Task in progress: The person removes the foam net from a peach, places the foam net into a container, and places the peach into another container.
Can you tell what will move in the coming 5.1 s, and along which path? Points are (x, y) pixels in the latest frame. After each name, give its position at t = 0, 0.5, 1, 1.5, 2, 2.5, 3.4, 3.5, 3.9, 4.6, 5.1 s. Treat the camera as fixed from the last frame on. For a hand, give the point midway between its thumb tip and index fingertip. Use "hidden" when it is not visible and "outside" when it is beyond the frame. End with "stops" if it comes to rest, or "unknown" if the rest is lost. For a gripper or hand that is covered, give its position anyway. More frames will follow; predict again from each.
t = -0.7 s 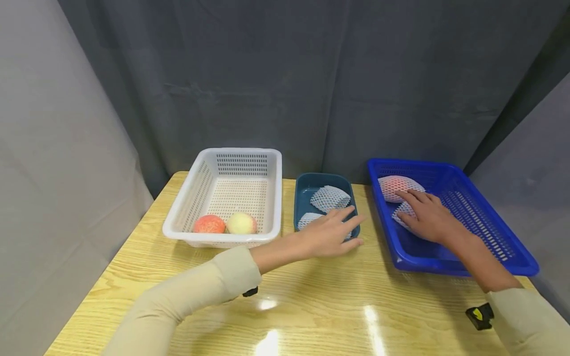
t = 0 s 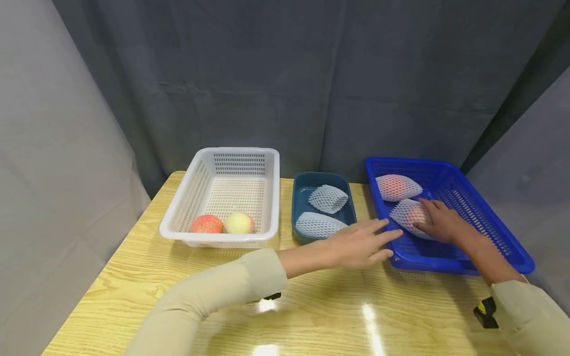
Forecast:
red and yellow peach: (417, 217) (419, 218) (421, 219) (421, 222) (420, 222) (425, 215) (428, 204) (427, 203) (421, 200) (409, 198) (395, 201)
white foam net sleeve: (412, 217) (414, 217) (416, 217) (415, 218) (413, 218) (418, 213) (420, 201) (419, 199) (413, 196) (401, 195) (388, 197)
left hand: (402, 240) (417, 249) (423, 253) unknown
right hand: (421, 212) (423, 215) (427, 217) (427, 221) (423, 221) (427, 216) (427, 205) (426, 203) (420, 199) (409, 198) (394, 199)

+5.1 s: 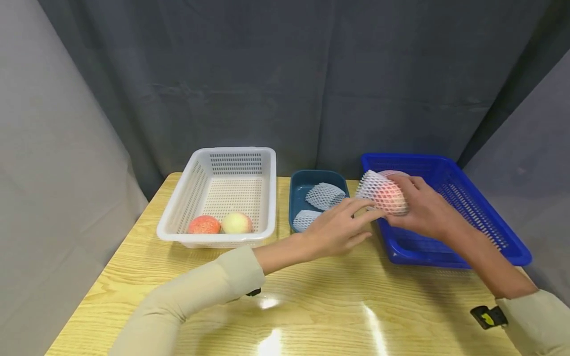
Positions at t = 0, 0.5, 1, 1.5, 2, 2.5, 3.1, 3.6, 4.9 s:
red and yellow peach: (389, 198) (371, 204) (355, 217) (346, 230) (343, 247) (335, 255) (330, 264) (329, 264) (329, 259)
white foam net sleeve: (382, 194) (366, 201) (351, 215) (340, 229) (337, 246) (330, 254) (325, 263) (324, 263) (327, 259)
left hand: (383, 223) (357, 217) (342, 221) (334, 230) (333, 241) (331, 250) (329, 259) stops
right hand: (390, 195) (376, 203) (360, 216) (351, 230) (347, 246) (340, 253) (335, 259) (334, 259) (339, 256)

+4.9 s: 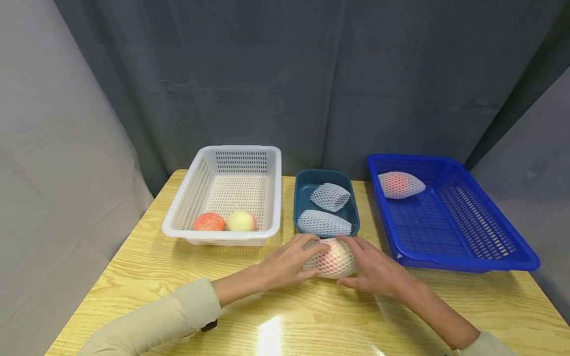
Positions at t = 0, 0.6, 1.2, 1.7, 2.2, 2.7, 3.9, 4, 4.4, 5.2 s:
red and yellow peach: (333, 259) (333, 258) (333, 258) (333, 258) (333, 258) (333, 258) (334, 257) (334, 255) (335, 246) (340, 233)
white foam net sleeve: (331, 259) (331, 258) (331, 258) (331, 258) (331, 258) (331, 258) (329, 257) (329, 255) (329, 247) (332, 233)
left hand: (332, 258) (320, 255) (301, 255) (292, 259) (296, 258) (307, 258) (317, 251) (317, 249) (318, 242) (317, 230)
right hand: (344, 257) (353, 255) (366, 259) (373, 265) (364, 262) (345, 256) (338, 257) (339, 255) (341, 247) (346, 233)

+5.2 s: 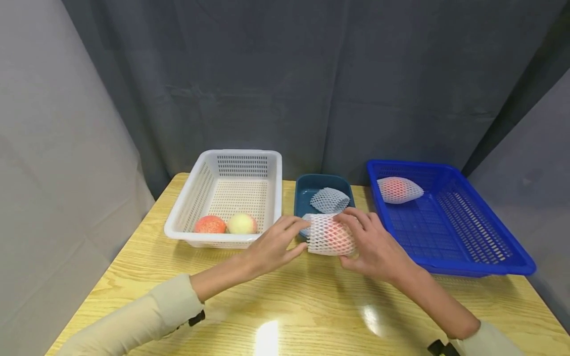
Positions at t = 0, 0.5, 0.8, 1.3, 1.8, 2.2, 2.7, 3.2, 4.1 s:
red and yellow peach: (339, 235) (337, 237) (335, 237) (332, 236) (328, 237) (326, 240) (318, 236) (312, 233) (296, 222)
white foam net sleeve: (332, 235) (332, 237) (331, 238) (328, 237) (328, 237) (328, 240) (328, 236) (326, 233) (327, 225)
left hand: (317, 233) (325, 235) (328, 233) (330, 235) (332, 237) (329, 240) (321, 237) (315, 234) (303, 224)
right hand: (345, 236) (343, 236) (341, 237) (340, 236) (339, 237) (337, 239) (341, 237) (347, 230) (348, 215)

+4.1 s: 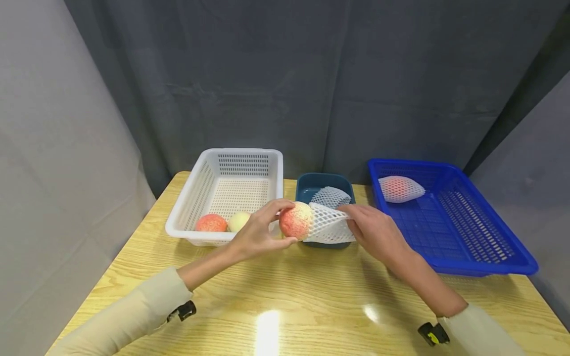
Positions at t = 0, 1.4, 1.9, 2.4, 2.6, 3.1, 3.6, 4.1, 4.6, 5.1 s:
red and yellow peach: (297, 221) (273, 207) (265, 203) (257, 199) (254, 198) (248, 195) (243, 194) (240, 193) (236, 191) (232, 191)
white foam net sleeve: (328, 223) (320, 206) (316, 215) (315, 219) (316, 220) (315, 219) (318, 214) (319, 211) (328, 212) (328, 212)
left hand: (304, 223) (281, 209) (273, 205) (266, 200) (263, 199) (257, 196) (254, 195) (251, 194) (247, 193) (245, 192)
right hand: (349, 213) (344, 208) (336, 218) (332, 219) (332, 221) (330, 222) (334, 210) (331, 203) (312, 208) (292, 216)

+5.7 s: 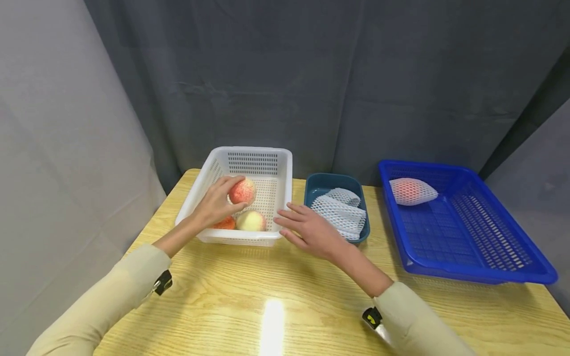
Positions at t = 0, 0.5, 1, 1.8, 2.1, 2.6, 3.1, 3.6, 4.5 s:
red and yellow peach: (241, 192) (239, 195) (238, 198) stops
right hand: (287, 225) (278, 228) stops

